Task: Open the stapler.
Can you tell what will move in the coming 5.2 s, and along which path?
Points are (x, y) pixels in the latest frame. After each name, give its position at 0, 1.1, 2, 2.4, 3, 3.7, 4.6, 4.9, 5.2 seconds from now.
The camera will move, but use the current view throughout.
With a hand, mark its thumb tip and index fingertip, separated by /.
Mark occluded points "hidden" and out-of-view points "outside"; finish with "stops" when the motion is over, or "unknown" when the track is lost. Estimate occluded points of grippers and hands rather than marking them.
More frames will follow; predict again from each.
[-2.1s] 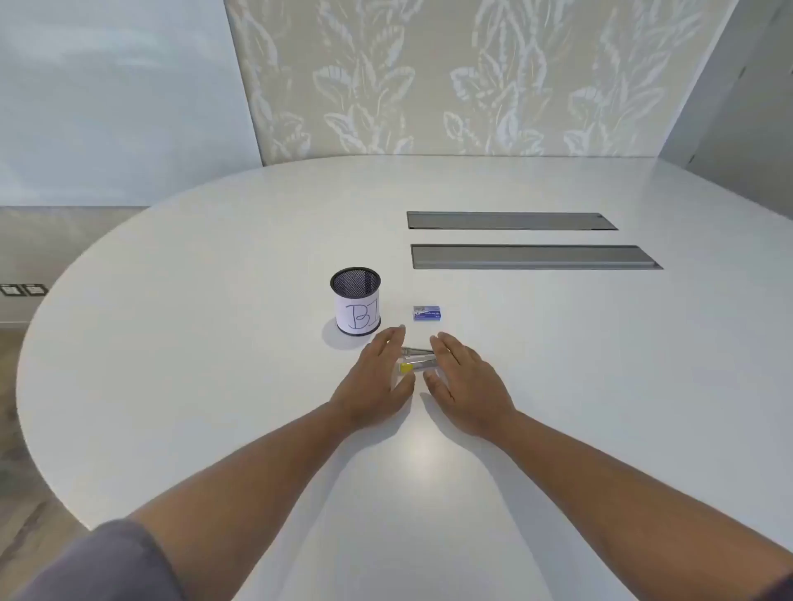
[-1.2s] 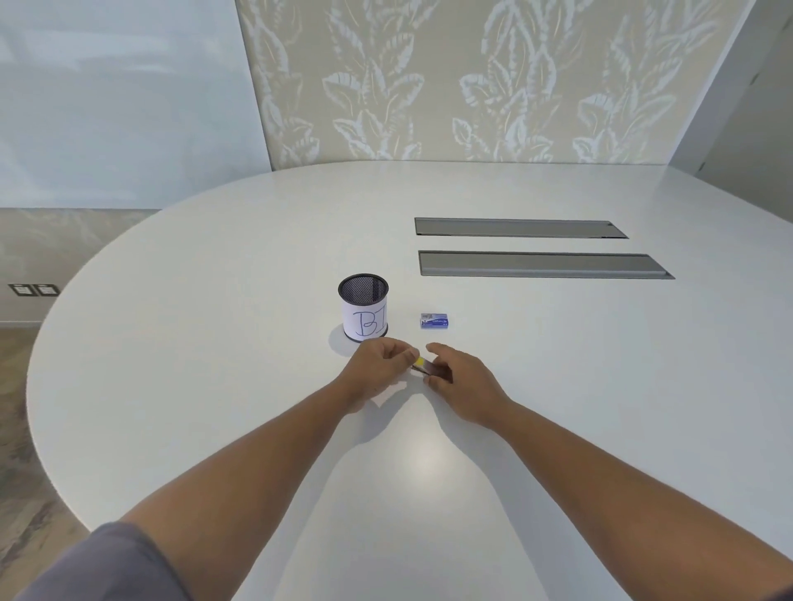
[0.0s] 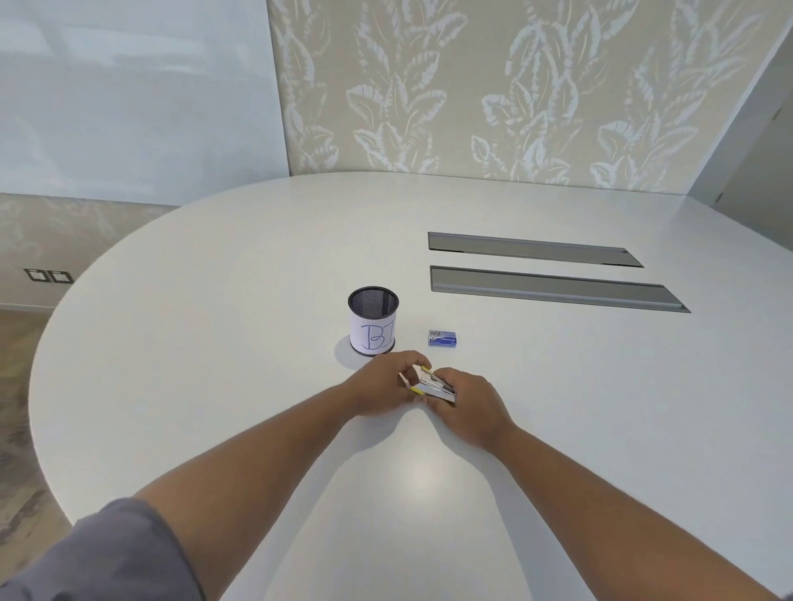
left hand: (420, 396)/(429, 370) (422, 392)/(422, 360) (415, 382)/(420, 392) stops
right hand: (426, 395)/(429, 387) (425, 389)/(431, 374) (413, 388)/(427, 367) (416, 385)/(431, 368) (417, 386)/(430, 371) (418, 386)/(430, 375) (420, 385)/(431, 369) (420, 385)/(432, 372) (419, 386)/(431, 364)

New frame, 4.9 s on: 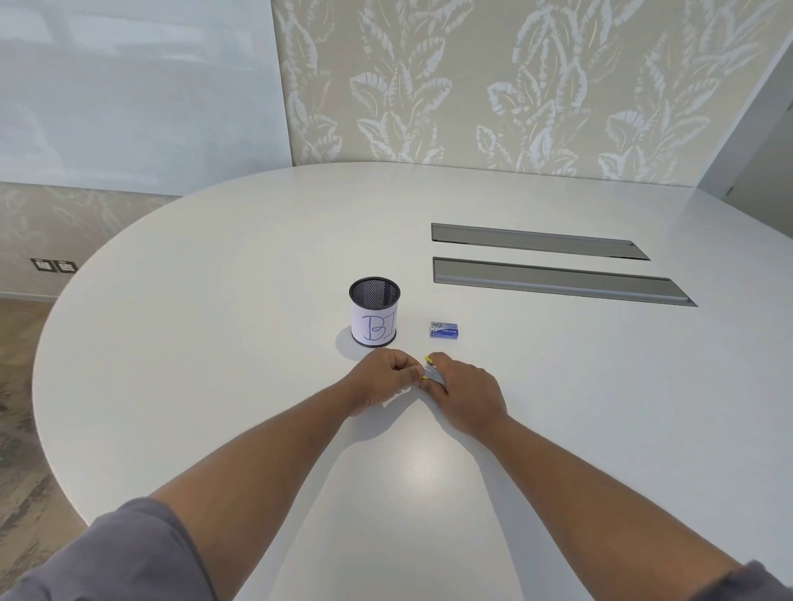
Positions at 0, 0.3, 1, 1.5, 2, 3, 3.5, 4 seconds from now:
metal stapler with yellow tips: (434, 374) (435, 375) (433, 375) (429, 365) (428, 366) (435, 354) (435, 358) (439, 360)
left hand: (420, 370)/(420, 382) (420, 371)/(421, 382) (424, 371)/(423, 380) (420, 364)/(422, 376) (421, 364)/(423, 376) (426, 379)/(435, 372) (432, 377)/(429, 383) (436, 381)/(426, 383)
right hand: (420, 376)/(433, 363) (419, 377)/(432, 355) (417, 373)/(436, 357) (411, 366)/(437, 365) (411, 367)/(437, 367) (428, 342)/(431, 340) (445, 341)/(432, 347) (453, 350)/(437, 344)

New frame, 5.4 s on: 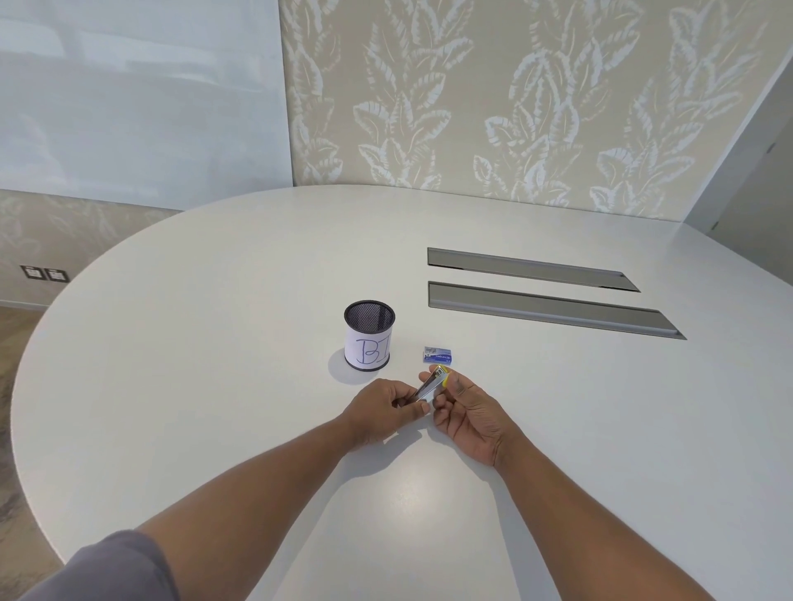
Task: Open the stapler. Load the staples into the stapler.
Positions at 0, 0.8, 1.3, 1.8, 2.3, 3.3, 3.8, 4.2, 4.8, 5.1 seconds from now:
metal stapler with yellow tips: (431, 385) (430, 387) (435, 395) (438, 398) (437, 406) (438, 406) (426, 407) (431, 406) (428, 419) (431, 437)
left hand: (427, 405)/(414, 417) (427, 404)/(405, 419) (412, 390)/(422, 383) (427, 381)/(425, 383) (426, 370)/(419, 400) (417, 374)/(413, 396) (407, 360)/(410, 382) (404, 365)/(415, 369) (408, 382)/(421, 375) (420, 390)/(430, 393)
right hand: (445, 377)/(426, 377) (431, 388)/(423, 378) (423, 375)/(415, 381) (437, 372)/(428, 371) (441, 370)/(432, 388) (466, 371)/(454, 388) (449, 378)/(454, 388) (446, 409)/(471, 418) (428, 436)/(436, 389) (421, 425)/(432, 392)

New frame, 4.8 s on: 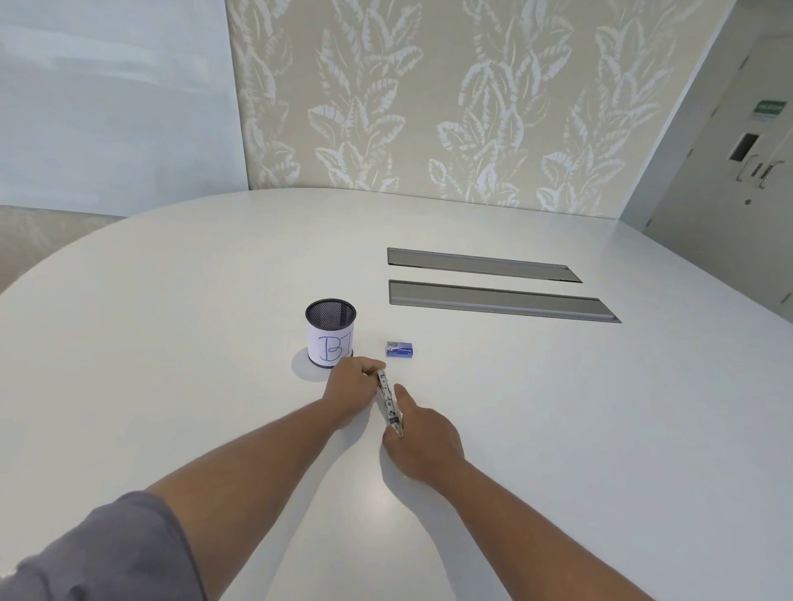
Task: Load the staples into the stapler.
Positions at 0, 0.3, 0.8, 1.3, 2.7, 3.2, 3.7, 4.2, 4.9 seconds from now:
metal stapler with yellow tips: (392, 409) (396, 427) (395, 426) (396, 432) (400, 432) (400, 432) (402, 429) (403, 430) (400, 435)
left hand: (372, 376)/(383, 369) (384, 383)/(393, 384) (385, 371)/(392, 377) (384, 378)/(388, 380) (393, 382)/(391, 384) (393, 383)/(389, 382) (393, 395)/(390, 378) (390, 392)/(393, 386) (390, 395)/(393, 396)
right hand: (392, 424)/(399, 380) (385, 415)/(394, 383) (387, 402)/(390, 371) (389, 403)/(388, 384) (385, 407)/(400, 401) (390, 407)/(403, 408) (390, 404)/(407, 403) (388, 404)/(410, 403) (396, 412)/(407, 407)

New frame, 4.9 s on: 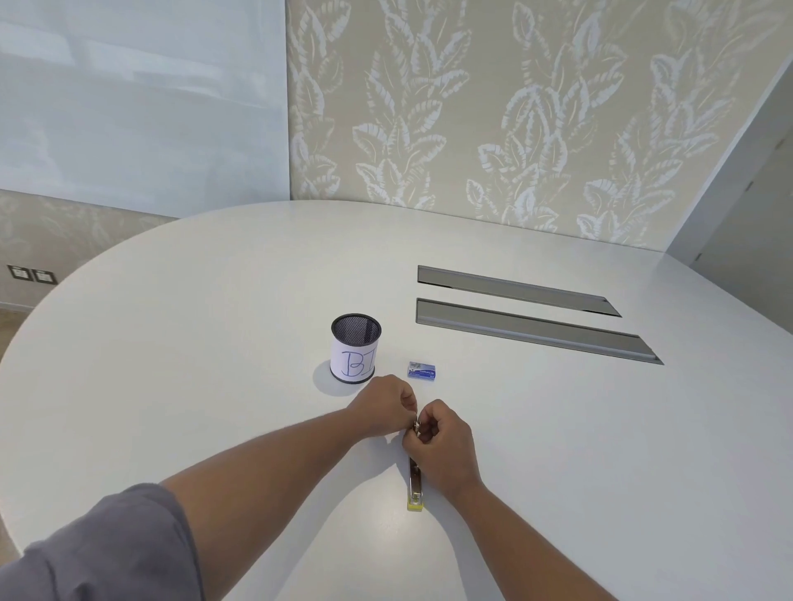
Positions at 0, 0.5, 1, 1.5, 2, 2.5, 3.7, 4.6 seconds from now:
left hand: (409, 418)/(411, 420) (409, 422)/(413, 421) (405, 409)/(412, 415) (370, 331)/(372, 323) (348, 335)/(352, 331) (414, 367)/(420, 366) (429, 373)/(426, 363) (428, 373)/(425, 363)
right hand: (413, 437)/(425, 434) (413, 438)/(426, 434) (413, 436)/(424, 431) (411, 429)/(423, 426) (410, 429)/(421, 425) (411, 428)/(423, 425) (438, 380)/(436, 360) (437, 378)/(438, 368)

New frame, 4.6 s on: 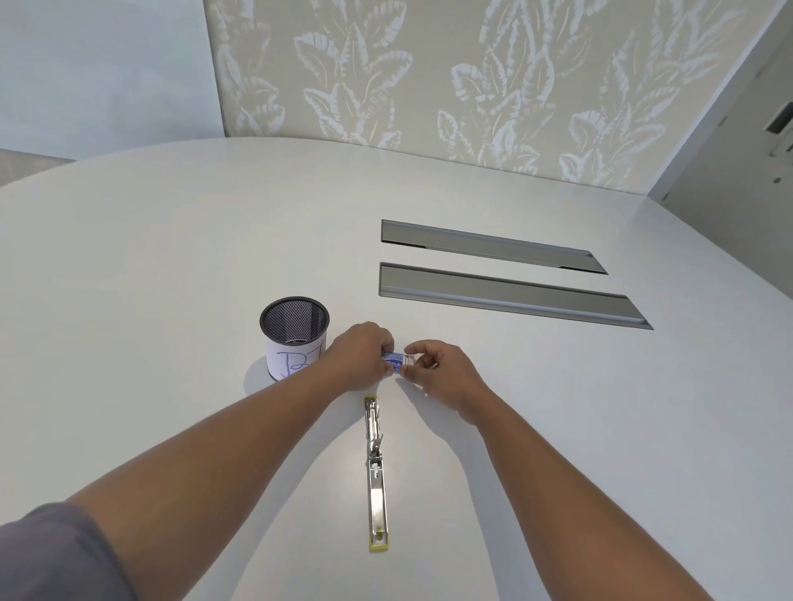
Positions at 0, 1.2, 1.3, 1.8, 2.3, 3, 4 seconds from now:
right hand: (404, 370)/(406, 357) (411, 363)/(409, 362) (411, 362)/(410, 361) stops

